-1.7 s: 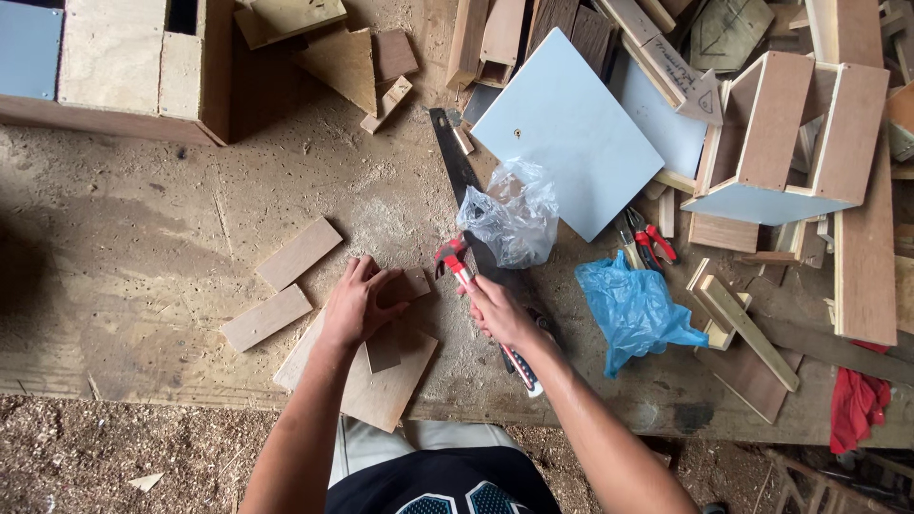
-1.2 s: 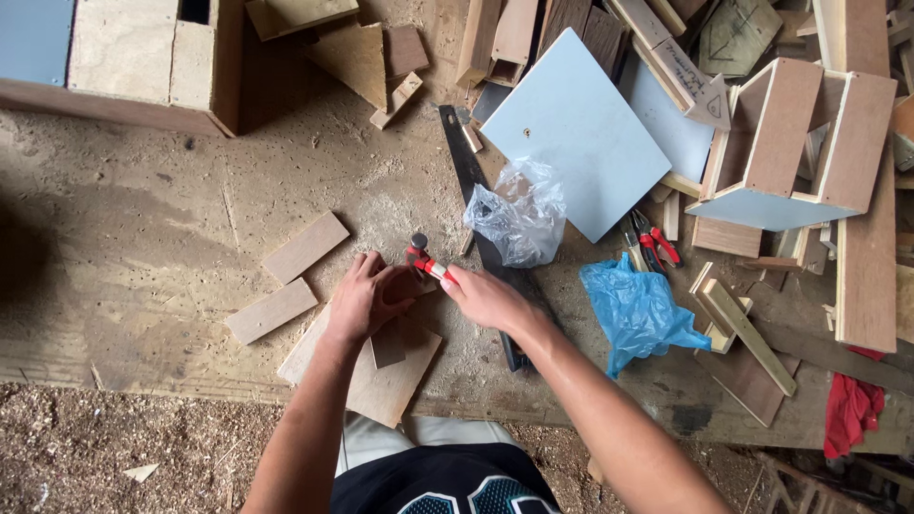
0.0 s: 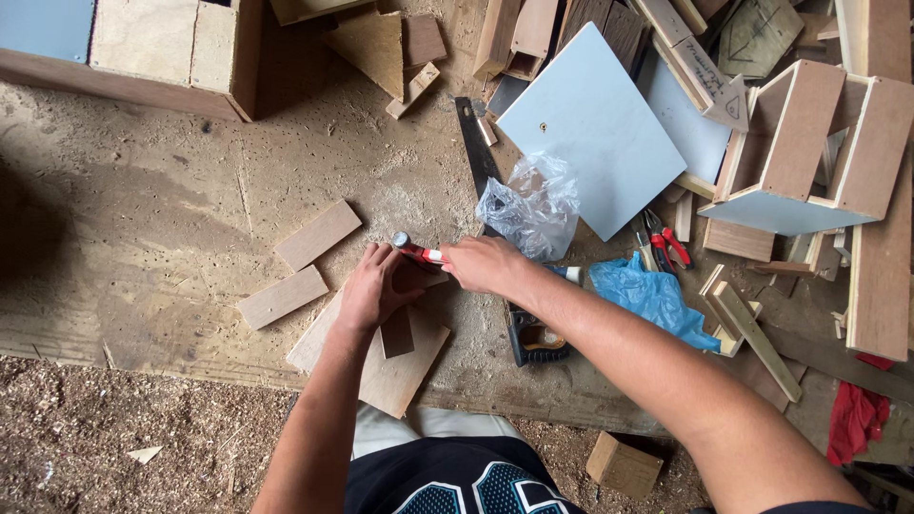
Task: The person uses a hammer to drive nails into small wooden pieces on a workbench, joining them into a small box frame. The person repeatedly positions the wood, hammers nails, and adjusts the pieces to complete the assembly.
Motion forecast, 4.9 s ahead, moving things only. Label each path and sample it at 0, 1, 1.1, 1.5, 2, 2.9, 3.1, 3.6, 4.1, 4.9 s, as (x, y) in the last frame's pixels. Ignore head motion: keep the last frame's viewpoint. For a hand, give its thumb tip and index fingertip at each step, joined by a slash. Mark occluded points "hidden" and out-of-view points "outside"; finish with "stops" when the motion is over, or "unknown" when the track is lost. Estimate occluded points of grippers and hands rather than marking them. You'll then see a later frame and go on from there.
red claw hammer: (434, 257) (449, 260) (447, 263) (469, 264) (439, 260) (450, 266) (454, 267) (461, 269) (464, 275) (469, 271)
right hand: (445, 267)/(455, 259) (452, 270)/(463, 274) (452, 271)/(462, 273) (477, 271)/(488, 271) (455, 268)/(458, 255) (455, 269)/(478, 285) (459, 267)/(480, 285) (465, 270)/(473, 279) (468, 277)/(470, 275) (467, 276)/(480, 276)

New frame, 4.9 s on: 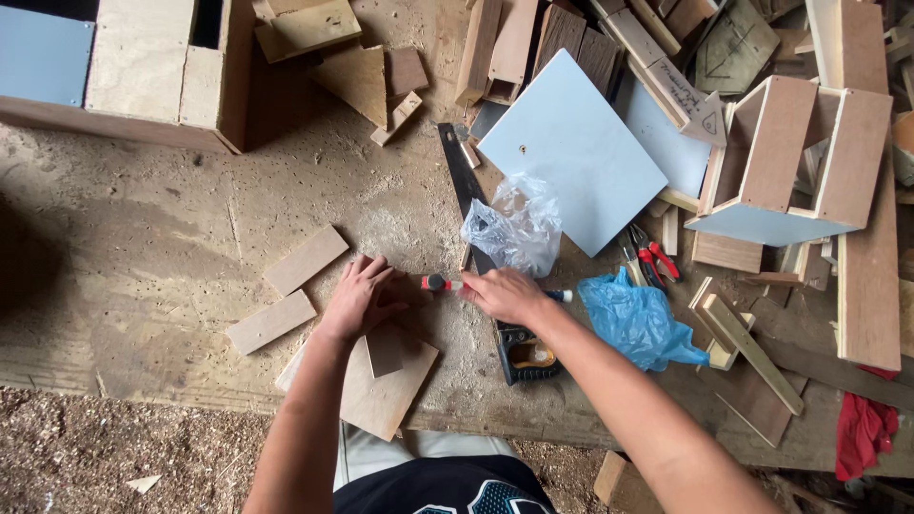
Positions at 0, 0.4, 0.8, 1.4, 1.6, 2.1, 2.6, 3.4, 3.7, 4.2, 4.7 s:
red claw hammer: (460, 287) (465, 293) (467, 283) (491, 293) (499, 291) (481, 327) (479, 332) (470, 330) (461, 322) (464, 327) (469, 326)
small plywood piece with nails: (404, 290) (406, 292) (407, 289) (408, 298) (400, 298) (401, 306) (402, 310) (404, 300) (400, 302) (399, 305) (405, 309)
left hand: (402, 303)/(398, 268) (405, 304)/(395, 266) (406, 308)/(400, 268) (401, 321)/(412, 280) (396, 319)/(400, 281) (386, 314)/(396, 298) (380, 320)/(392, 304) (388, 305)/(393, 291) (385, 307)/(391, 294) (382, 310)/(389, 294) (387, 317)/(395, 301)
right hand: (457, 293)/(472, 292) (463, 300)/(466, 279) (463, 295)/(478, 304) (498, 295)/(498, 323) (505, 300)/(491, 307) (469, 334)/(471, 339) (467, 336)/(471, 345) (458, 340)/(462, 344) (447, 331)/(453, 333) (451, 337)/(455, 341) (461, 337)/(459, 341)

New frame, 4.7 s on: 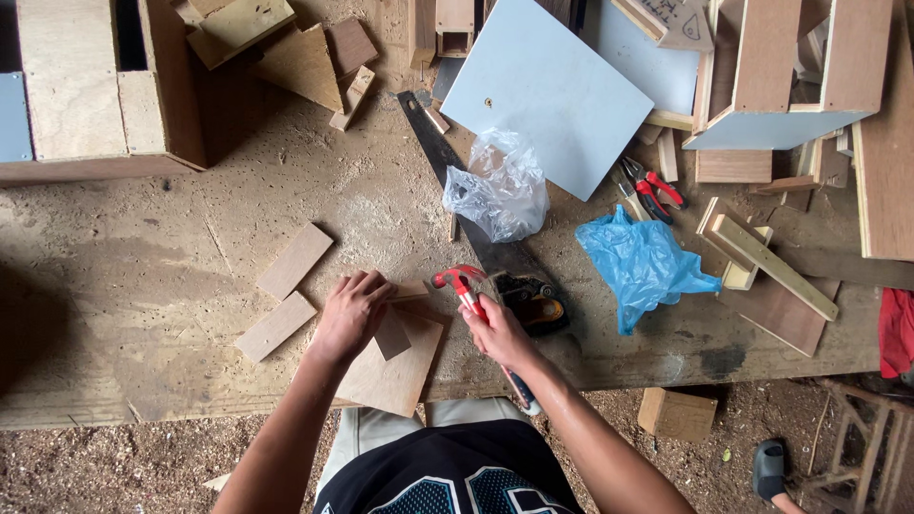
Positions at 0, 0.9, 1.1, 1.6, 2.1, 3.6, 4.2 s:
red claw hammer: (470, 300) (455, 309) (441, 304) (422, 305) (422, 309) (460, 307) (462, 305)
small plywood piece with nails: (401, 294) (356, 325) (357, 328) (376, 330) (389, 322) (410, 293) (422, 307)
left hand: (385, 305)/(391, 288) (355, 337)/(344, 327) (360, 337)/(348, 328) (376, 339)/(367, 323) (388, 338)/(385, 323) (417, 284)/(419, 254) (435, 304)/(410, 259)
right hand: (463, 312)/(463, 316) (437, 323)/(452, 322) (419, 321)/(425, 310) (397, 323)/(399, 309) (403, 317)/(404, 306) (455, 318)/(459, 320) (458, 317)/(460, 315)

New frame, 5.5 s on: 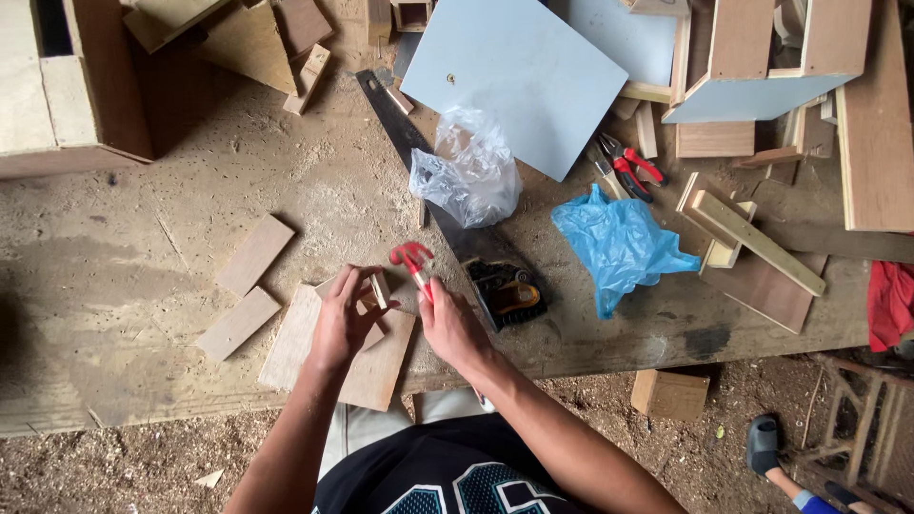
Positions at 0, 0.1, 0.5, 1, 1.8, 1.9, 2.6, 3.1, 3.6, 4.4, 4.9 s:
red claw hammer: (424, 284) (416, 297) (424, 285) (441, 289) (424, 297) (430, 295) (431, 271) (439, 304) (447, 295) (454, 285) (456, 282)
small plywood piece with nails: (380, 291) (380, 293) (376, 290) (355, 313) (360, 316) (365, 317) (386, 279) (381, 279) (380, 280) (395, 308) (393, 313)
left hand: (388, 310)/(383, 273) (390, 309)/(384, 272) (388, 308)/(379, 273) (348, 333)/(330, 314) (346, 335)/(336, 329) (356, 336)/(348, 323) (400, 294)/(384, 249) (389, 291)/(380, 252) (385, 295)/(381, 253) (383, 302)/(404, 280) (377, 301)/(398, 288)
right hand: (425, 297)/(426, 301) (418, 307)/(421, 309) (428, 300)/(430, 304) (433, 294)/(444, 304) (410, 312)/(412, 313) (414, 314)/(413, 308) (430, 279)/(417, 281) (435, 319)/(432, 300) (439, 309)/(440, 302) (453, 296)/(440, 290) (424, 304)/(435, 288)

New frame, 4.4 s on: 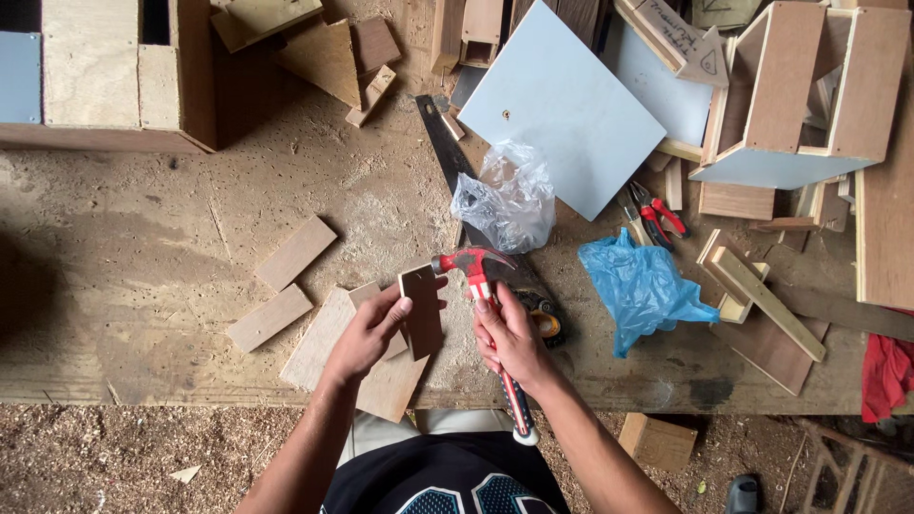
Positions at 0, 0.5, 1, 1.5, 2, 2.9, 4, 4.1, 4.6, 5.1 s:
red claw hammer: (481, 293) (480, 291) (449, 286) (446, 296) (450, 322) (464, 300) (470, 285) (471, 278) (472, 299) (486, 315)
small plywood piece with nails: (420, 310) (415, 314) (414, 307) (418, 310) (390, 323) (423, 290) (430, 288) (430, 292) (427, 303) (416, 310)
left hand: (411, 302)/(430, 284) (402, 301)/(421, 292) (413, 315)/(408, 307) (416, 323)/(416, 302) (392, 327)/(378, 311) (417, 293)/(417, 271) (427, 287)/(427, 272) (420, 294)/(425, 279) (419, 317)/(424, 302) (403, 328)/(401, 306)
right hand: (480, 303)/(465, 297) (449, 309)/(459, 295) (415, 315)/(430, 289) (424, 314)/(427, 292) (441, 333)/(447, 333) (459, 314)/(457, 311) (464, 295)/(460, 305) (468, 295)/(465, 301) (464, 310)/(474, 322) (478, 325)/(488, 337)

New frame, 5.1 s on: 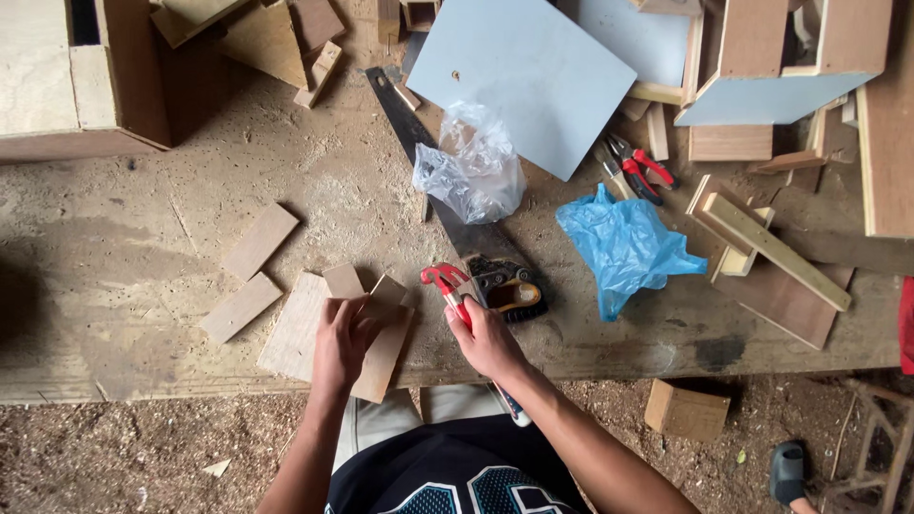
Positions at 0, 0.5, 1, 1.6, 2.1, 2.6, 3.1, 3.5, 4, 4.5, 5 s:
red claw hammer: (456, 301) (461, 299) (423, 294) (407, 296) (448, 292) (429, 314) (381, 344) (384, 344) (380, 347) (415, 286) (433, 289)
small plywood piece with nails: (383, 301) (390, 323) (378, 321) (369, 317) (419, 319) (398, 353) (345, 384) (345, 384) (340, 382) (392, 322) (407, 318)
small rectangular plywood piece: (344, 284) (344, 284) (344, 284) (344, 284) (374, 307) (326, 322) (310, 356) (300, 368) (306, 371) (365, 295) (350, 263)
left hand: (371, 321)/(366, 299) (380, 334)/(379, 322) (364, 328)/(365, 321) (367, 338)/(359, 325) (382, 311)/(355, 269) (343, 340)/(336, 319) (333, 355)/(318, 338) (321, 354)/(317, 345) (320, 368)/(321, 350) (376, 303)/(368, 298) (367, 314)/(390, 271)
right hand: (447, 312)/(461, 324) (435, 320)/(438, 308) (404, 314)/(401, 314) (380, 321)/(388, 308) (429, 307)/(436, 303) (404, 337)/(411, 328) (353, 384)/(369, 367) (351, 381)/(367, 361) (353, 380)/(367, 348) (390, 310)/(401, 290) (407, 303)/(422, 300)

